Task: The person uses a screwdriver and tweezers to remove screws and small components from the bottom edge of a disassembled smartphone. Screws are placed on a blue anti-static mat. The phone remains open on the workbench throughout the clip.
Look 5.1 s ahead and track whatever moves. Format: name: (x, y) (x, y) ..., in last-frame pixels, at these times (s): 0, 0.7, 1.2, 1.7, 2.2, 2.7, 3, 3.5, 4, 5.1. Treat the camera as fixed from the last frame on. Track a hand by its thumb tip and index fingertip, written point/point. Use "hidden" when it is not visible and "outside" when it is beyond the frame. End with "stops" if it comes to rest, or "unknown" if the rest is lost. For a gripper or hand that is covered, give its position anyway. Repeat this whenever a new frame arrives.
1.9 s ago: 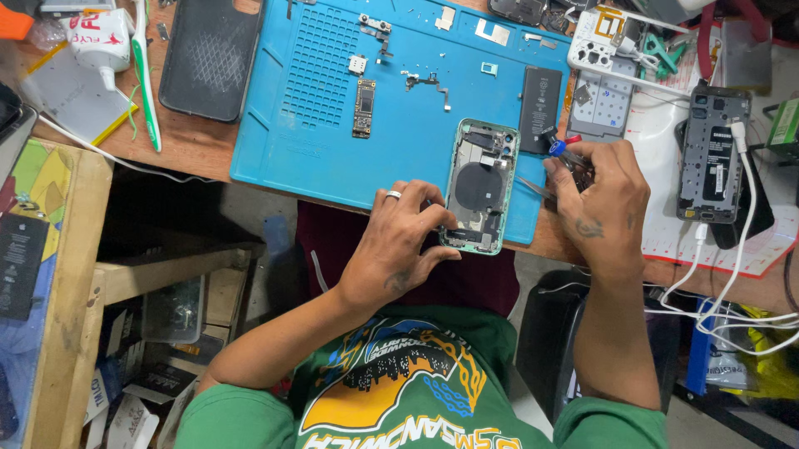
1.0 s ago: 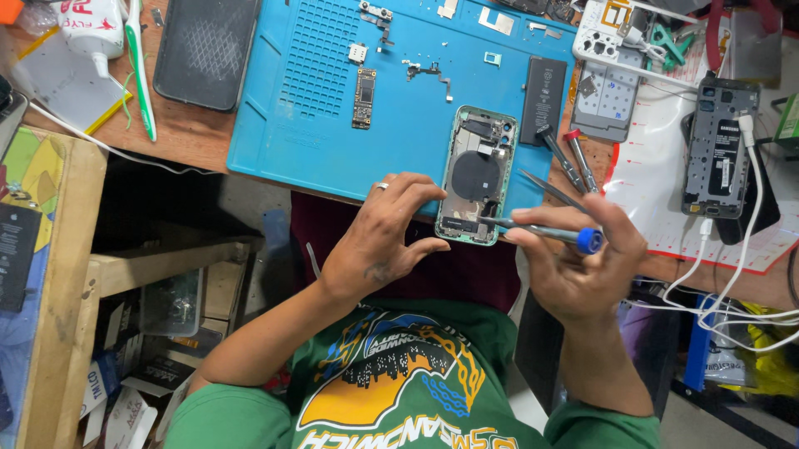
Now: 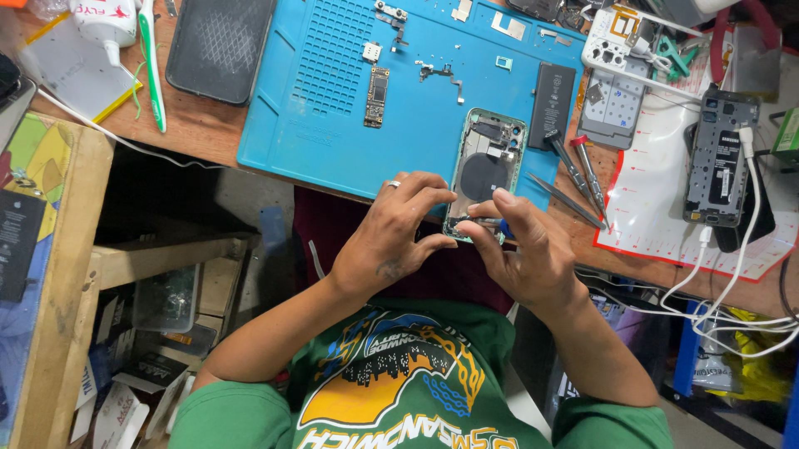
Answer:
blue-capped precision screwdriver: (489, 222) (485, 218) (552, 204) (568, 184) stops
red-capped precision screwdriver: (591, 175) (591, 175) (591, 175) (591, 175) (606, 154) (647, 151) (560, 225) (502, 234) (498, 230) (491, 225)
right hand: (462, 228)/(503, 192) (470, 225)/(495, 194) (539, 208)/(608, 169) (561, 192)/(565, 169) (596, 172)/(607, 163) (618, 160)/(631, 155) (533, 225)/(583, 205) (483, 229)/(518, 201) (480, 225)/(511, 197) (471, 235)/(493, 208)

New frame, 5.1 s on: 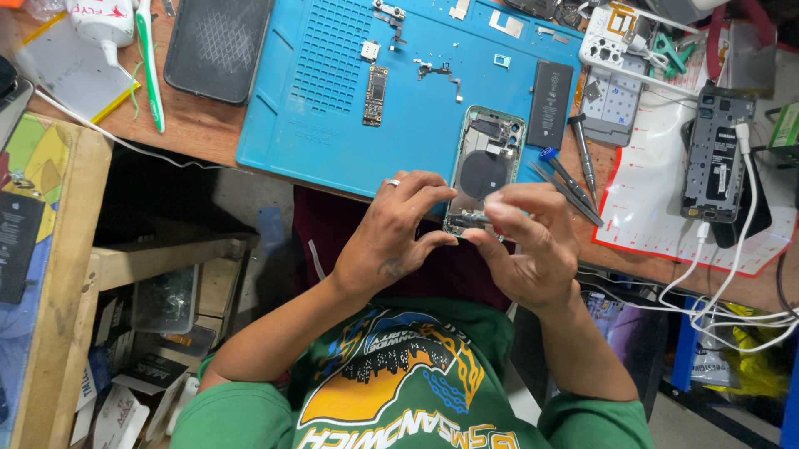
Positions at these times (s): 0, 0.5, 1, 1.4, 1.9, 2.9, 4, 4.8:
red-capped precision screwdriver: (494, 220) (491, 217) (495, 214) (508, 213) (497, 212) (489, 216) (515, 214) (543, 213)
left hand: (454, 243)/(452, 193) (456, 241)/(452, 191) (454, 241)/(451, 190) (459, 241)/(451, 191) (457, 241)/(454, 194) (455, 239)/(453, 193) (455, 223)/(451, 205) (294, 17)/(289, 22)
right hand: (469, 233)/(492, 206) (474, 221)/(501, 194) (481, 223)/(517, 192) (491, 222)/(539, 191) (481, 219)/(518, 187) (473, 223)/(504, 193) (503, 222)/(553, 189) (525, 217)/(584, 186)

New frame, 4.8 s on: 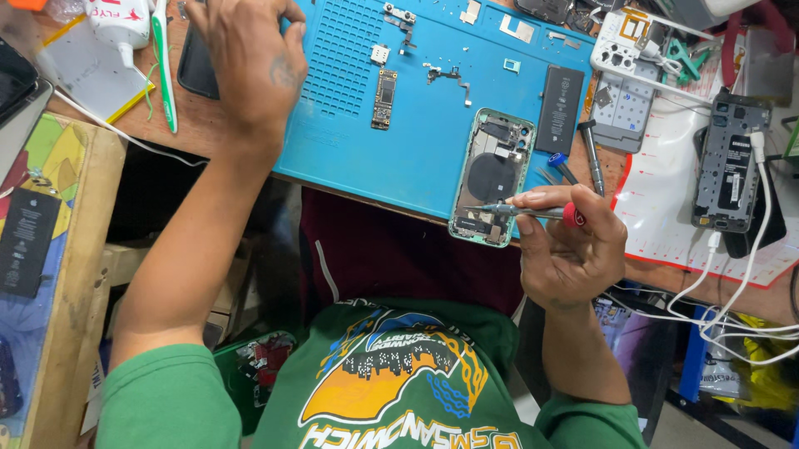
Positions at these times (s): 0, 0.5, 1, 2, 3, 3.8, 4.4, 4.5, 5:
red-capped precision screwdriver: (537, 212) (540, 213) (550, 213) (490, 217) (476, 220) (489, 218) stops
left hand: (299, 25)/(295, 29) (296, 10)/(290, 8) unknown
right hand: (524, 218)/(582, 187) (529, 220)/(585, 187) (539, 218)/(603, 187) (475, 221)/(505, 198) (469, 231)/(488, 213) (484, 224)/(508, 197) (492, 223)/(521, 196) stops

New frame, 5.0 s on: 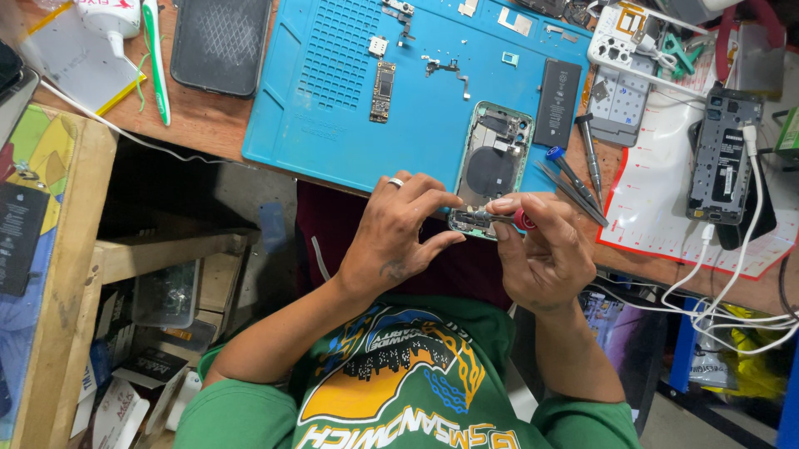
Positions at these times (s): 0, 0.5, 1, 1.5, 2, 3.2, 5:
red-capped precision screwdriver: (502, 218) (489, 219) (494, 220) (494, 220) (502, 217) (525, 219) (567, 219)
left hand: (460, 240)/(456, 203) (461, 239)/(456, 204) (462, 240)/(457, 205) (461, 239)/(456, 204) (461, 240)/(456, 204) (455, 218)/(451, 208) unknown
right hand: (496, 223)/(529, 197) (481, 228)/(515, 204) (481, 222)/(514, 203) (483, 228)/(512, 203) (495, 224)/(531, 197) (526, 226)/(576, 200) (569, 223)/(617, 201)

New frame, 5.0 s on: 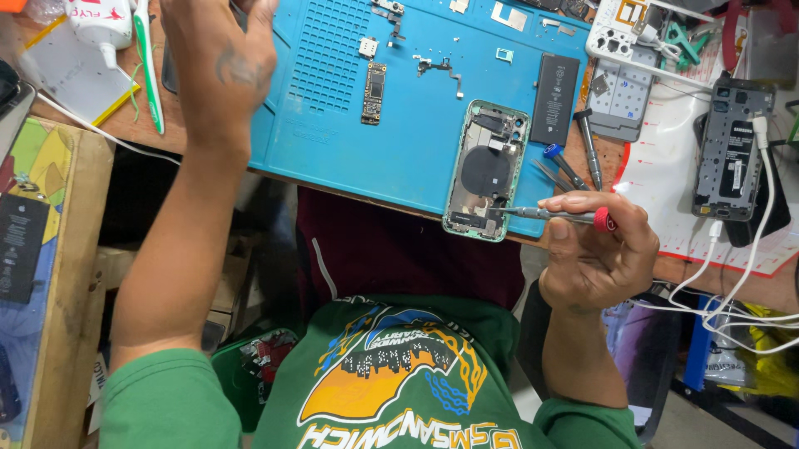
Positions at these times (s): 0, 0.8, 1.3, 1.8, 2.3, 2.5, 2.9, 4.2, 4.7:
red-capped precision screwdriver: (559, 216) (526, 219) (532, 205) (515, 238) (509, 239) (507, 249) (513, 254) (496, 242) (504, 233)
right hand: (561, 219)/(608, 196) (536, 223)/(575, 200) (523, 207)/(532, 168) (484, 228)/(491, 214) (482, 231)/(489, 219) (483, 234)/(486, 227) (485, 227)/(485, 218) (490, 238)/(484, 215) (492, 230)/(487, 211)

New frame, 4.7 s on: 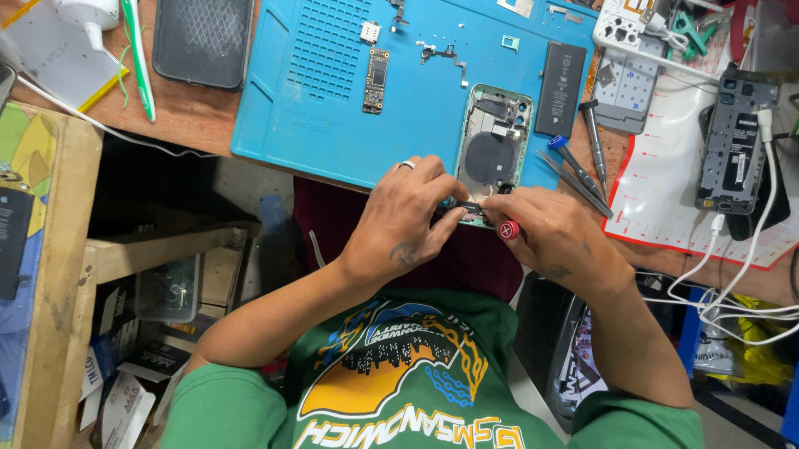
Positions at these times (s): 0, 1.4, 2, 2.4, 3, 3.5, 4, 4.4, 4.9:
red-capped precision screwdriver: (507, 229) (508, 225) (507, 226) (507, 221) (507, 218) (510, 213) (552, 212) (569, 218) (578, 231)
left hand: (462, 214)/(459, 198) (463, 216)/(461, 198) (462, 213)/(459, 198) (463, 213)/(460, 198) (463, 213)/(460, 198) (463, 214)/(461, 198) (491, 225)/(483, 211) (497, 229)/(490, 220) (477, 216)/(470, 208)
right hand: (494, 226)/(490, 206) (496, 218)/(492, 201) (485, 222)/(488, 202) (491, 211)/(493, 202) (491, 208)/(495, 199) (492, 200)/(501, 192) (513, 210)/(513, 211) (527, 214)/(514, 211) (534, 211)/(543, 205)

